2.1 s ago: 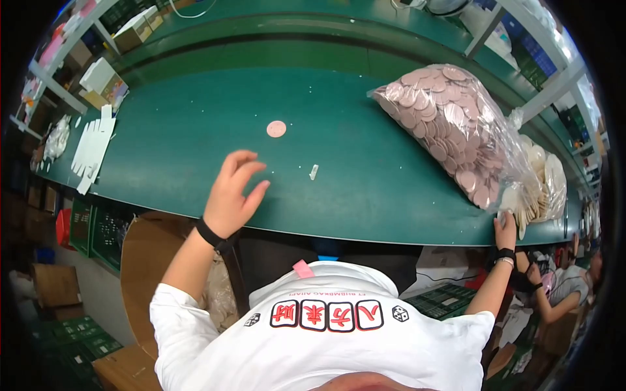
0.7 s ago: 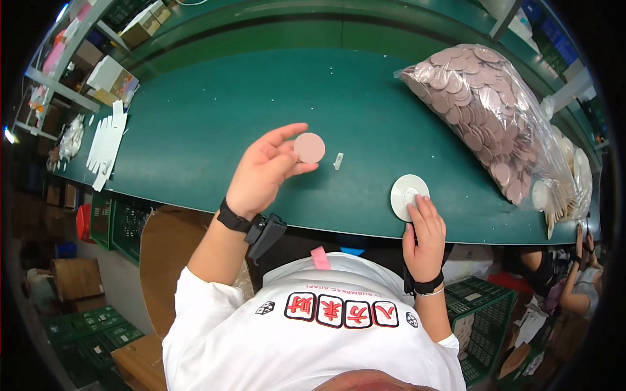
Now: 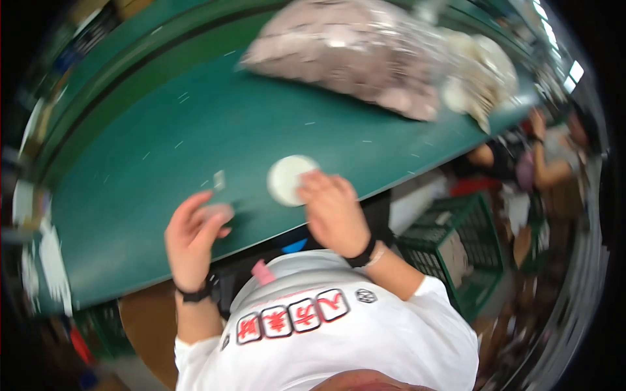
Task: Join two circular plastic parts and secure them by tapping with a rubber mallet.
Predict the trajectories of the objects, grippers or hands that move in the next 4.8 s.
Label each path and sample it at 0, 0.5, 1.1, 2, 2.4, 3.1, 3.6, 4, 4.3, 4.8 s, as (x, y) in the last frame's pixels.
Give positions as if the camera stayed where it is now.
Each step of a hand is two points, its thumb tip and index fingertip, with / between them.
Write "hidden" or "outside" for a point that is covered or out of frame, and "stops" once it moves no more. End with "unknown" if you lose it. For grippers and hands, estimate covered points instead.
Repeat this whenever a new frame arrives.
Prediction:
small pink plastic disc: (217, 213) (226, 215) (224, 216) (256, 223) (241, 221) (288, 226) (269, 230) (272, 232) (294, 209) (283, 219)
large white plastic disc: (294, 181) (270, 195) stops
yellow and black rubber mallet: hidden (554, 162) (518, 173) (340, 212) (347, 204) (332, 208) (338, 134) (326, 138) stops
left hand: (217, 217)/(209, 193) (221, 220)/(220, 205) (218, 218)/(217, 205) (254, 227)/(259, 216) (238, 223)/(235, 206) (276, 237)/(280, 232) (258, 237)/(258, 233) (262, 239)/(259, 228) (254, 213)/(241, 182) (260, 214)/(252, 186)
right hand: (318, 213)/(301, 191) (318, 221)/(312, 199) (522, 175)/(529, 162) (341, 208)/(347, 200) (341, 202)/(347, 196) (316, 227)/(316, 193) (332, 134)/(316, 113) (295, 227)/(287, 217) (311, 211)/(309, 204) (301, 220)/(299, 211)

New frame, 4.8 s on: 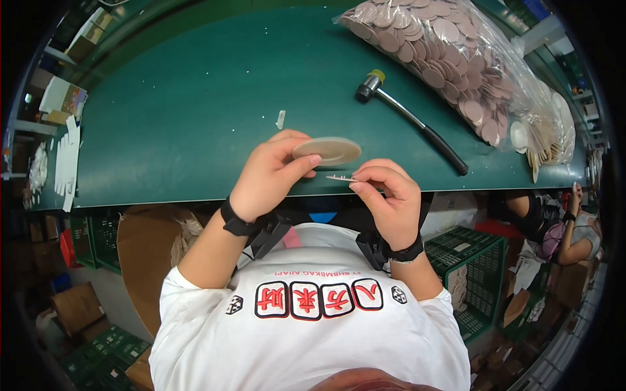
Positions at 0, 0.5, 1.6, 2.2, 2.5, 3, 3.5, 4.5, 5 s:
small pink plastic disc: (341, 178) (331, 180) hidden hidden hidden (324, 194) (324, 195) hidden hidden
large white plastic disc: (327, 152) (329, 177) (331, 201) (331, 211) (327, 215) (323, 189) (322, 189) (325, 216) (319, 221)
left hand: (316, 166)/(316, 136) (319, 194)/(327, 165) (313, 208)/(331, 194) (318, 220)/(330, 204) (316, 219)/(329, 204) (319, 195)/(320, 183) (314, 200)/(322, 182) (316, 218)/(327, 207) (314, 223)/(323, 210)
right hand: (355, 187)/(357, 177) (342, 190)/(349, 179) (342, 208)/(354, 204) (346, 217)/(356, 209) (343, 211)/(365, 198) (331, 201)/(338, 181) (334, 201)/(346, 189) unknown

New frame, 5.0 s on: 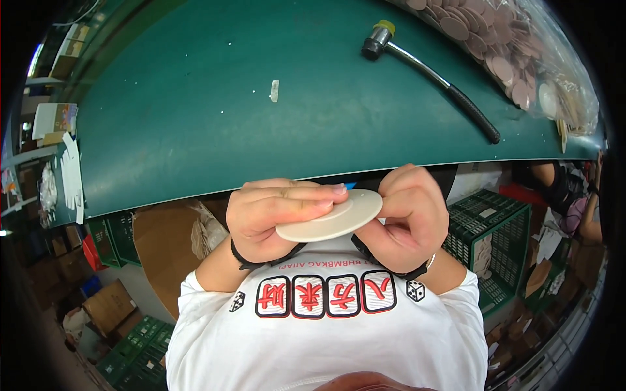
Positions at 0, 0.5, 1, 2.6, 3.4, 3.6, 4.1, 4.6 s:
small pink plastic disc: hidden hidden (335, 186) (342, 154) hidden hidden hidden hidden
large white plastic disc: (329, 215) (323, 223) (333, 179) (342, 149) (351, 180) (346, 197) (350, 245) (343, 250)
left hand: (323, 217)/(332, 202) (319, 222)/(326, 205) (324, 184)/(326, 178) (331, 158)/(326, 139) (324, 182)/(331, 170) (320, 194)/(328, 191) (329, 237)/(329, 244) (323, 242)/(317, 243)
right hand: (343, 211)/(366, 200) (342, 215)/(342, 200) (344, 185)/(346, 177) (359, 154)/(361, 142) (355, 178)/(360, 162) (352, 195)/(358, 181) (359, 241)/(362, 245) (356, 247)/(362, 256)

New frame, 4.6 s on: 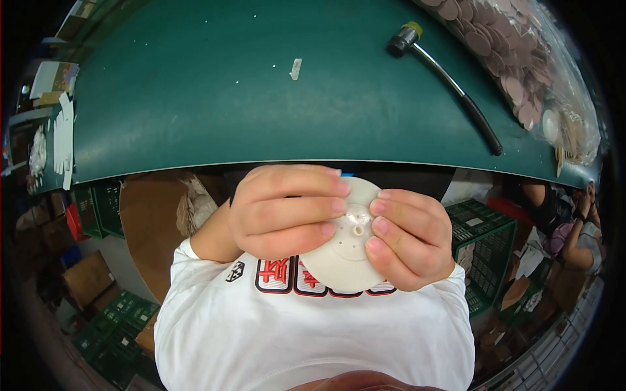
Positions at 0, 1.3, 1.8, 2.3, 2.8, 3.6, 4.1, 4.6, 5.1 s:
small pink plastic disc: hidden (360, 172) (349, 157) (350, 156) (299, 126) (286, 114) (290, 108) stops
large white plastic disc: (354, 235) (364, 164) (348, 152) (354, 151) (300, 126) (286, 115) (290, 110) stops
yellow and black rubber mallet: (448, 82) (448, 82) (448, 82) (448, 82) (448, 82) (375, 139) (378, 137) (380, 128) (373, 133)
left hand: (333, 225)/(331, 225) (344, 169)/(349, 160) (333, 150)/(335, 136) (334, 152)/(337, 143) (287, 116)/(289, 101) (304, 155)/(299, 124) (292, 136)/(300, 114) (300, 140)/(309, 117) (301, 140)/(309, 117)
right hand: (365, 234)/(373, 241) (363, 170)/(370, 161) (362, 151)/(365, 143) (352, 151)/(356, 144) (443, 126)/(458, 95) (404, 169)/(401, 167) (398, 163)/(397, 161) (397, 159)/(398, 152) (397, 165)/(399, 155)

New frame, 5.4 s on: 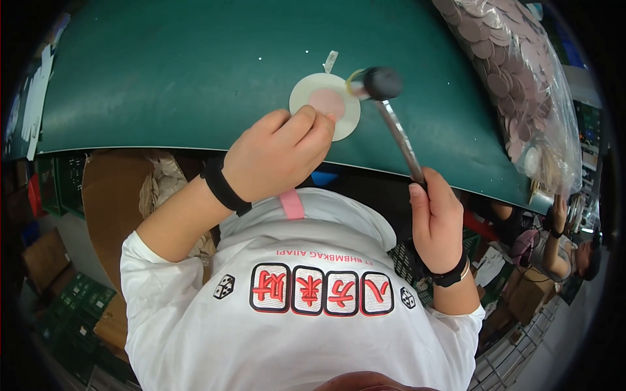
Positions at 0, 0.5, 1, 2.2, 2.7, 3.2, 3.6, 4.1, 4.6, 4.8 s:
small pink plastic disc: (326, 105) (326, 105) (326, 105) (326, 105) (312, 71) (318, 89) (330, 103) (340, 101) (332, 107) (332, 107)
large white plastic disc: (325, 107) (325, 107) (325, 107) (325, 107) (315, 71) (321, 92) (330, 103) (340, 102) (336, 107) (336, 107)
yellow and black rubber mallet: (407, 152) (398, 151) (411, 147) (378, 155) (446, 147) (425, 150) (425, 153) (416, 157) (384, 161) (382, 161)
left hand: (315, 138)/(329, 117) (317, 139)/(330, 116) (305, 136)/(325, 112) (317, 125)/(299, 59) (293, 85)/(301, 63) (290, 96)/(312, 74) (312, 103)/(315, 72) (328, 113)/(320, 68) (329, 140)/(337, 69) (327, 140)/(332, 64)
right hand: (413, 187)/(417, 173) (411, 183)/(416, 170) (418, 180)/(418, 173) (388, 185)/(388, 175) (435, 178)/(428, 168) (421, 183)/(416, 174) (419, 186)/(415, 176) (412, 191)/(410, 181) (397, 194)/(396, 183) (392, 194)/(394, 179)

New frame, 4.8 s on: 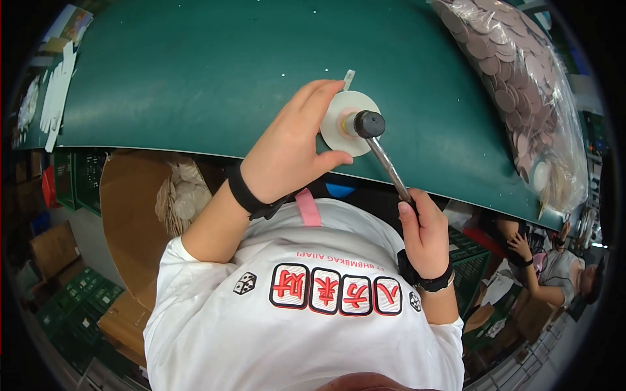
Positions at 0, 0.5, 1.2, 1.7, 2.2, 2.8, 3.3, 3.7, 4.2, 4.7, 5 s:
small pink plastic disc: (346, 123) (353, 97) hidden hidden hidden hidden hidden hidden hidden hidden hidden
large white plastic disc: (350, 123) (352, 95) (368, 131) stops
yellow and black rubber mallet: (392, 174) (422, 170) (413, 187) (421, 183) (430, 183) (423, 183) (427, 180) (431, 186) (425, 181) (424, 183) (452, 192)
left hand: (342, 154)/(346, 84) (332, 125)/(356, 82) (344, 170)/(353, 139) (351, 177)/(359, 141) (351, 179)/(360, 143) (350, 179)/(359, 142) (349, 183)/(357, 138) (345, 187)/(362, 142) (331, 184)/(359, 143) (332, 184)/(361, 145) (346, 182)/(362, 140)
right hand: (402, 206)/(404, 192) (423, 204)/(420, 197) (418, 215)/(417, 210) (422, 212)/(424, 204) (427, 216)/(432, 202) (424, 214)/(428, 200) (430, 212)/(432, 198) (432, 213)/(434, 200) (432, 210)/(436, 195) (430, 210)/(434, 196) (438, 215)/(440, 202)

